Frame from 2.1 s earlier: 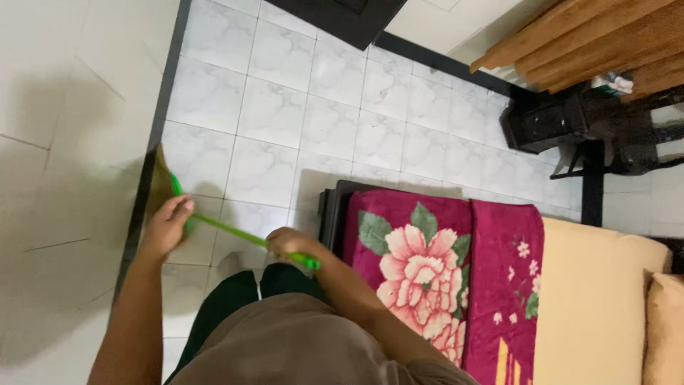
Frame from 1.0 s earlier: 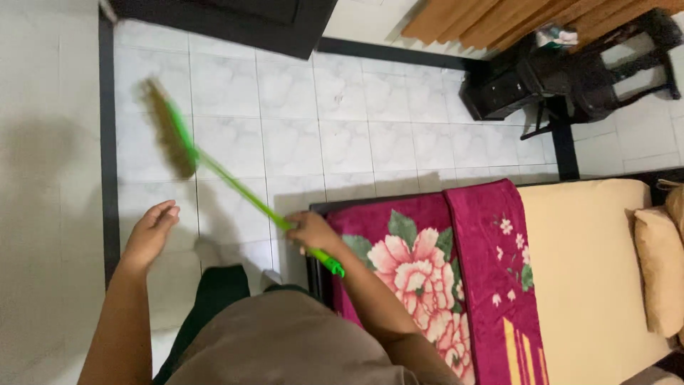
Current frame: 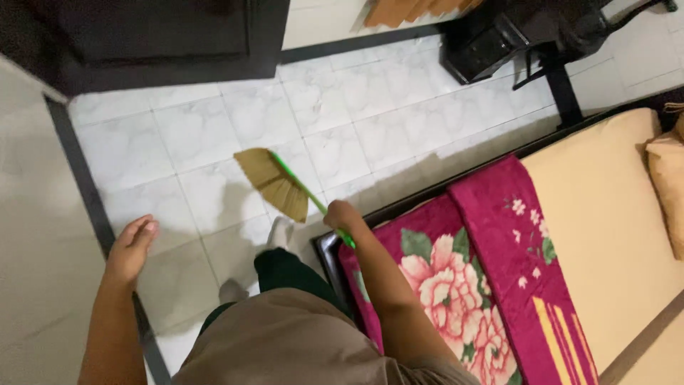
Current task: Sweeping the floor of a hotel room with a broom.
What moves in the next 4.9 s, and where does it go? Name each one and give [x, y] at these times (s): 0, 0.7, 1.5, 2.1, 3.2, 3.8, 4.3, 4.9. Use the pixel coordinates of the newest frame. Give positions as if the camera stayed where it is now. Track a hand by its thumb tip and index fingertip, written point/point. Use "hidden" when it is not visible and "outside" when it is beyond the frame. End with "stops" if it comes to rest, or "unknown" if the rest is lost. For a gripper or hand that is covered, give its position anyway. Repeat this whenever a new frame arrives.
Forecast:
green-handled straw broom: [307, 192] [334, 161] [385, 117] [338, 119] [422, 165] [443, 92] [387, 143] [375, 169]
left hand: [151, 228]/[150, 220] [247, 122]/[243, 117] [297, 46]/[297, 48] [297, 42]/[297, 46] [353, 35]/[350, 37] [404, 55]/[399, 57] [366, 48]/[365, 51] [323, 52]/[326, 57]
right hand: [330, 221]/[333, 221] [349, 188]/[350, 190] [361, 172]/[373, 169] [322, 142]/[333, 149] [394, 167]/[388, 173] [429, 132]/[431, 140] [360, 153]/[360, 159] [328, 174]/[337, 185]

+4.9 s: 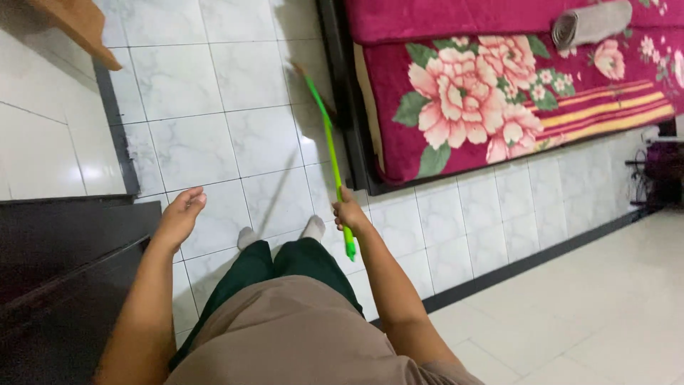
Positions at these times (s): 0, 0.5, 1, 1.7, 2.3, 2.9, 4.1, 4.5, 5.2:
green-handled straw broom: [331, 148] [278, 173] [348, 165] [315, 56] outside outside outside outside outside
left hand: [202, 198]/[201, 189] [233, 202]/[232, 195] [220, 192]/[234, 188] [215, 86]/[200, 81] outside/[198, 8] outside outside outside outside
right hand: [334, 204]/[339, 191] [307, 222]/[309, 202] [343, 199]/[336, 193] [334, 90]/[326, 85] [345, 5]/[339, 2] outside outside outside outside

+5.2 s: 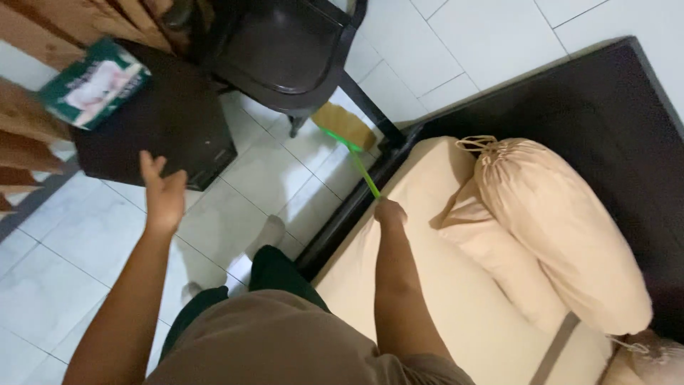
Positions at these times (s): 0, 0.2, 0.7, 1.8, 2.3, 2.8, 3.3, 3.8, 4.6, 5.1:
green-handled straw broom: [360, 167] [341, 188] [268, 271] [278, 183] [288, 189] [249, 223] [286, 241] [232, 177] [239, 161] [230, 155]
left hand: [179, 178]/[138, 159] [151, 197]/[110, 171] [56, 251]/[15, 235] [105, 226]/[76, 212] [87, 241]/[64, 228] [53, 277]/[37, 257] [62, 296]/[56, 273] [34, 330]/[31, 312] [116, 272]/[115, 263] [144, 276]/[139, 267]
right hand: [380, 210]/[380, 200] [356, 234]/[359, 229] [291, 322]/[299, 295] [310, 242]/[301, 212] [307, 246]/[318, 220] [276, 281]/[289, 264] [261, 321]/[267, 306] [229, 205]/[229, 206] [230, 235]/[238, 220] [212, 232]/[228, 214]

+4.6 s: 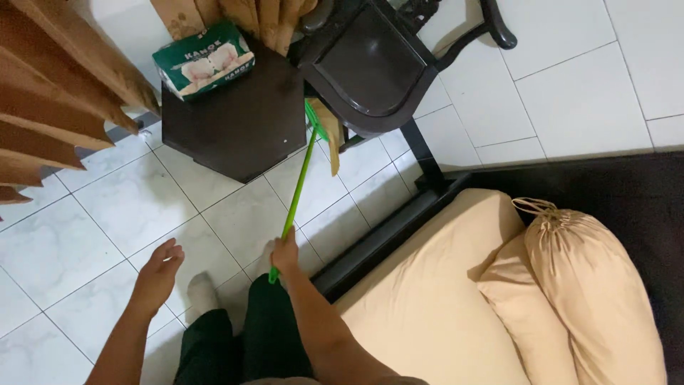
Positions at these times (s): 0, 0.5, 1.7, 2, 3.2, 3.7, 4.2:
green-handled straw broom: [305, 169] [293, 161] [325, 185] [317, 180] [381, 258] [285, 292] [148, 376]
left hand: [179, 254]/[174, 244] [192, 262]/[186, 251] [197, 264]/[194, 249] [181, 272]/[177, 255] [156, 293]/[155, 271] [74, 320]/[81, 293] outside/[8, 298]
right hand: [278, 240]/[287, 226] [257, 232]/[275, 217] [324, 272]/[336, 258] [317, 245]/[327, 228] [403, 340]/[403, 318] outside/[313, 356] outside

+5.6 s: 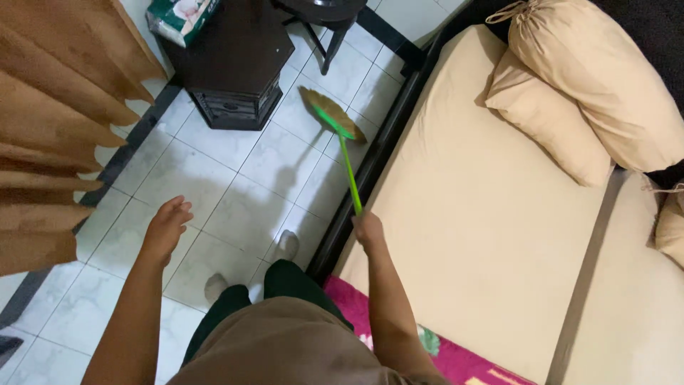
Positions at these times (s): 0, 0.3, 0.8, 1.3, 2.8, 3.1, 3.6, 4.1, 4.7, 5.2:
green-handled straw broom: [347, 160] [386, 128] [377, 113] [321, 177] [193, 221] [160, 225] [225, 238] [187, 203] [146, 215] [134, 271]
left hand: [186, 206]/[181, 198] [196, 198]/[190, 190] [209, 180]/[204, 172] [196, 202]/[195, 197] [64, 288]/[73, 270] [33, 334]/[42, 320] [25, 323]/[35, 307] [28, 267]/[40, 256] outside outside
right hand: [355, 219]/[363, 215] [391, 199]/[397, 196] [380, 166]/[383, 165] [328, 247]/[335, 232] [239, 315]/[250, 288] [193, 268]/[196, 258] [248, 328]/[264, 297] [204, 249]/[212, 241] [188, 266]/[199, 255] [151, 346]/[176, 332]

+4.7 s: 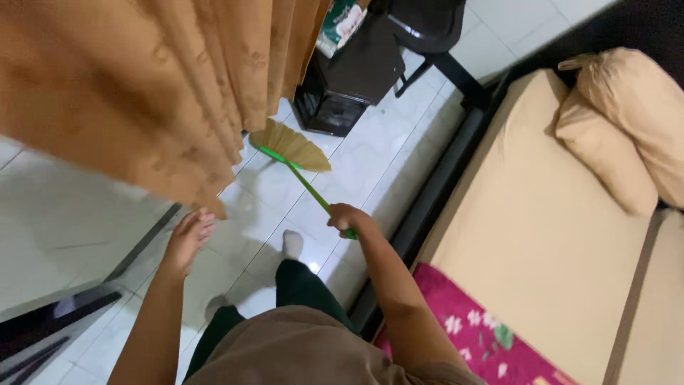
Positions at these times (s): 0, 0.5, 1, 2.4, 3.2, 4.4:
green-handled straw broom: [300, 179] [311, 215] [300, 243] [351, 320] outside outside
left hand: [202, 218]/[201, 210] [168, 257]/[173, 243] [181, 270]/[184, 257] [236, 296]/[242, 283] outside outside
right hand: [330, 225]/[333, 219] [318, 278]/[328, 273] [331, 329]/[338, 309] outside/[316, 372] outside outside

